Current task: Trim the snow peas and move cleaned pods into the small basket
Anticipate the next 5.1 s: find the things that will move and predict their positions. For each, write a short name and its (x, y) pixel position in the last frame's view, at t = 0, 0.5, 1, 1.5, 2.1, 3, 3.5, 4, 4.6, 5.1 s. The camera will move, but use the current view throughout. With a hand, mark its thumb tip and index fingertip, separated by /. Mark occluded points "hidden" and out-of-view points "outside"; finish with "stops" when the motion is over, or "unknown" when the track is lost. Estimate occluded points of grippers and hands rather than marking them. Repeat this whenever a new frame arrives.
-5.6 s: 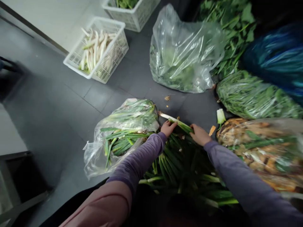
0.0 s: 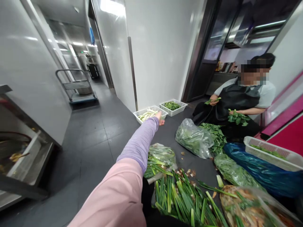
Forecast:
bunch of cut green onion leaves: (185, 199) (185, 199) (185, 199) (192, 216) (188, 223) (188, 223) (188, 223) (193, 221) (197, 208) (189, 205)

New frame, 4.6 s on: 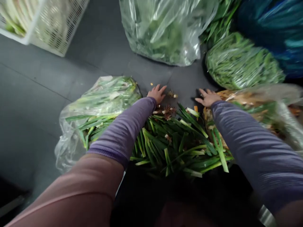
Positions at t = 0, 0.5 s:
bunch of cut green onion leaves: (173, 144) (164, 145)
left hand: (164, 96)/(166, 87) (167, 128)/(165, 123)
right hand: (195, 99)/(200, 90) (161, 149)/(164, 126)

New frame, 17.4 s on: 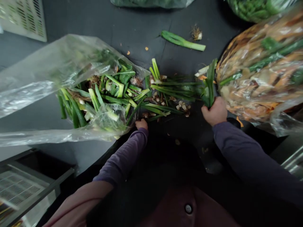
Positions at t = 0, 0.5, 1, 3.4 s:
clear plastic bag of green onion trimmings: hidden (93, 92) (93, 92) (93, 99)
handful of green onion scraps: (189, 90) (164, 83) (164, 85) (141, 86)
right hand: (202, 105)/(207, 100) (166, 101)/(174, 84) (167, 100)/(171, 91) (152, 93)/(147, 78)

